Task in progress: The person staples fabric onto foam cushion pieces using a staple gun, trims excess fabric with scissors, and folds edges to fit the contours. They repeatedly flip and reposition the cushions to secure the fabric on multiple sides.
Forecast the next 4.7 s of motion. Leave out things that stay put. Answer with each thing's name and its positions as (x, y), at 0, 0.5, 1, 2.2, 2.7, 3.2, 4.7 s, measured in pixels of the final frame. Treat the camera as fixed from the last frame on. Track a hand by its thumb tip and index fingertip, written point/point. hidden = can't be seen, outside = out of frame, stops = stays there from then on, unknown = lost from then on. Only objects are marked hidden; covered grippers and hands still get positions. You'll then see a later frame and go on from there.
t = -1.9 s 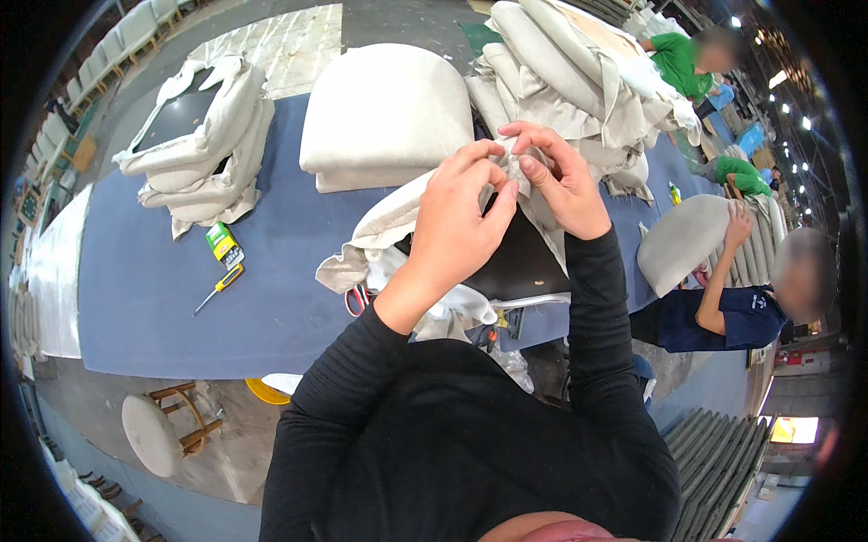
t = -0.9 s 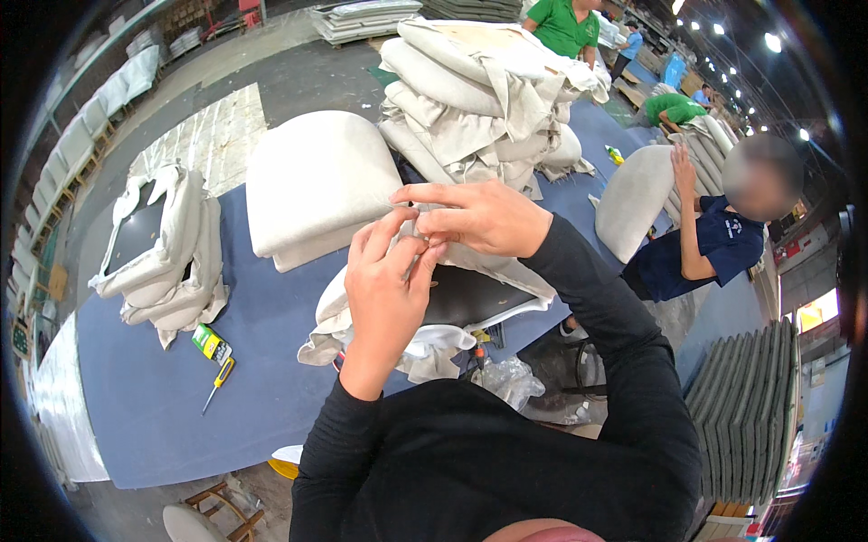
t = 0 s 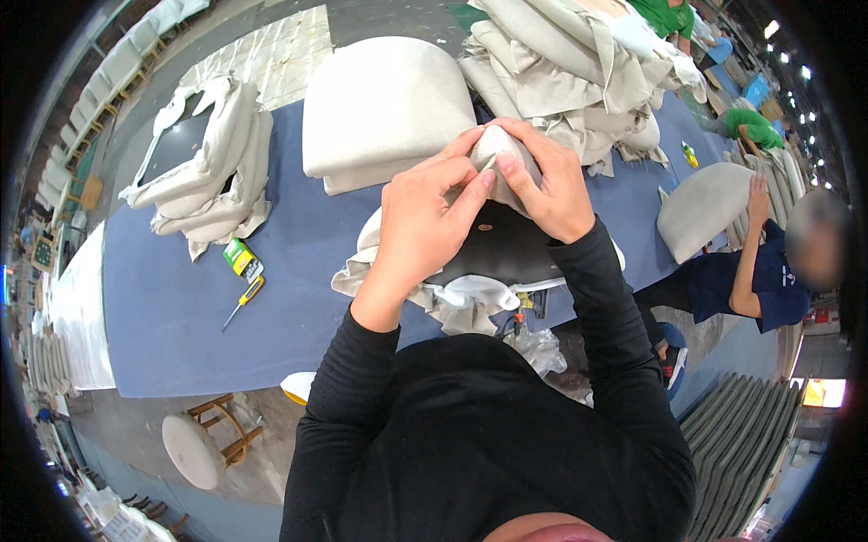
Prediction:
beige fabric cushion with black backing: (486, 230) (474, 230) (477, 233) (437, 228) (430, 233) (441, 207) (502, 248)
yellow pneumatic staple gun: (529, 304) (529, 304) (529, 304) (524, 271) (546, 264) (499, 238) (571, 264)
left hand: (488, 182)/(471, 191) (484, 184)/(466, 196) (484, 185)/(467, 197) (364, 189)/(338, 151) (367, 196)/(336, 156) (425, 189)/(386, 134) (506, 252)/(455, 165)
right hand: (501, 158)/(498, 126) (492, 167)/(485, 124) (495, 165)/(487, 130) (532, 254)/(547, 237) (541, 258)/(543, 255) (502, 236)/(461, 236) (554, 273)/(559, 262)

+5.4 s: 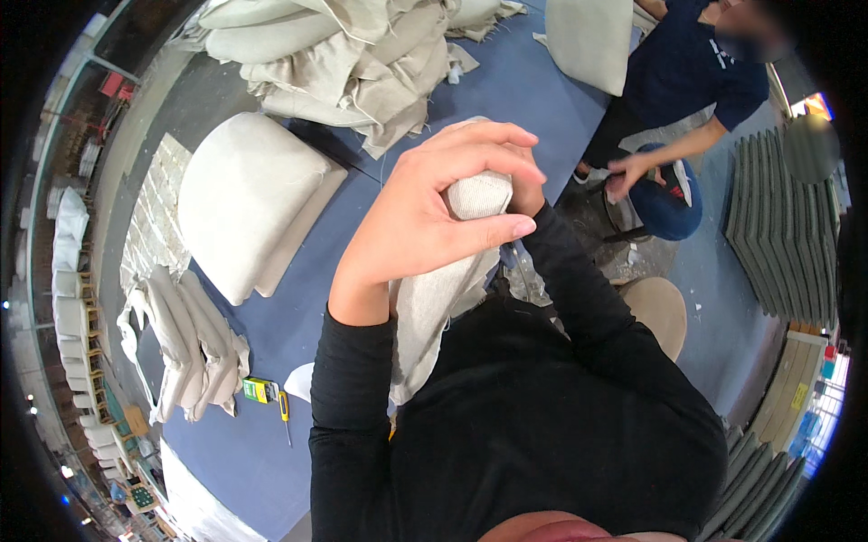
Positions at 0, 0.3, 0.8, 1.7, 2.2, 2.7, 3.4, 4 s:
beige fabric cushion with black backing: (454, 251) (461, 253) (463, 273) (467, 227) (448, 220) (443, 210) (444, 219) (306, 288)
left hand: (523, 226)/(528, 184) (524, 223)/(523, 191) (508, 229)/(528, 192) (365, 265)/(353, 257) (388, 250)/(359, 241) (386, 254)/(360, 243) (360, 230)/(346, 232) (293, 273)/(251, 212)
right hand: (482, 139)/(454, 142) (495, 140)/(463, 145) (509, 156)/(470, 156) (510, 141)/(497, 151) (497, 142)/(493, 165) (473, 109)/(466, 135) (508, 177)/(508, 178) (433, 244)/(433, 222)

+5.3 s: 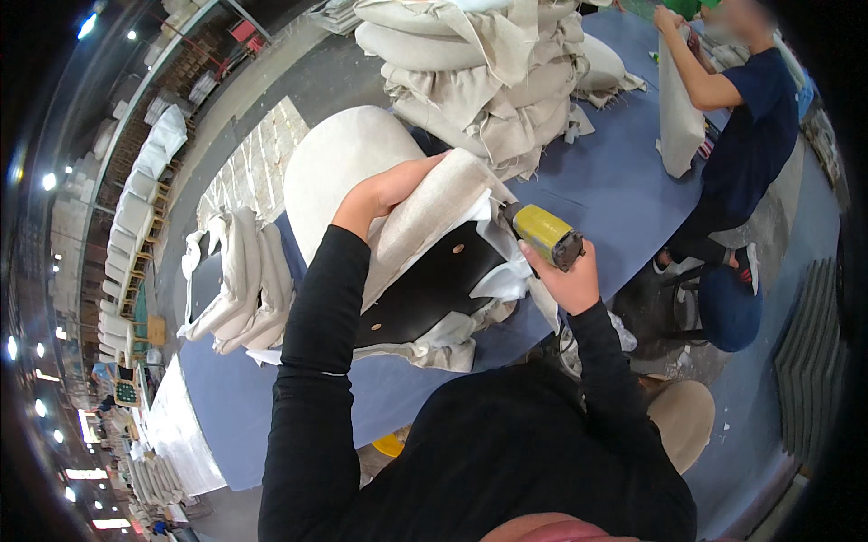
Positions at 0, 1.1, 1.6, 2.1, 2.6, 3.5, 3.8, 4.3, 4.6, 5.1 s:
yellow pneumatic staple gun: (542, 234) (539, 240) (539, 241) (544, 241) (528, 227) (509, 213) (507, 203) (511, 205) (512, 216) (492, 233)
left hand: (446, 144)/(453, 172) (431, 152)/(460, 163) (438, 158)/(467, 168) (454, 162)/(462, 171) (450, 152)/(446, 139) (461, 187)/(471, 121) (442, 155)/(434, 126) (458, 178)/(458, 130) (454, 195)/(470, 134) (459, 216)/(476, 134)
right hand: (526, 245)/(534, 228) (523, 250)/(535, 218) (521, 251)/(530, 219) (528, 247)/(538, 218) (519, 230)/(523, 197) (505, 226)/(508, 172) (502, 218)/(501, 171) (502, 220)/(505, 174) (502, 232)/(506, 184) (496, 252)/(491, 207)

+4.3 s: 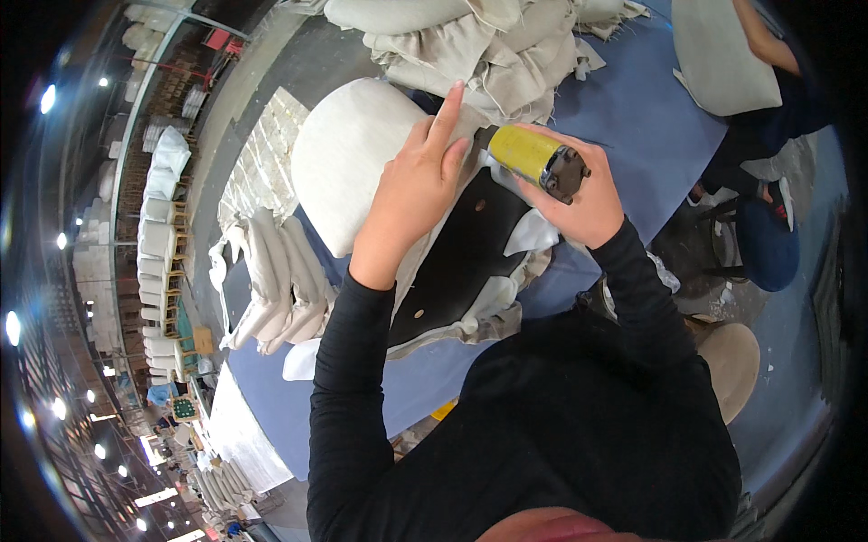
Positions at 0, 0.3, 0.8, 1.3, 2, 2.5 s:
beige fabric cushion with black backing: (454, 237) (457, 240) (465, 247) (464, 247) (457, 251) (450, 257)
yellow pneumatic staple gun: (532, 159) (536, 173) (522, 196) (534, 186) (512, 218) (510, 229)
left hand: (467, 143)/(456, 89) (467, 161)/(470, 91) (476, 183)/(477, 90) (460, 176)/(453, 120) (460, 198)/(463, 117) (442, 213)/(451, 130)
right hand: (525, 182)/(519, 130) (527, 195)/(523, 141) (524, 220)/(510, 171) (518, 208)/(514, 162) (514, 243)/(498, 184) (509, 252)/(490, 195)

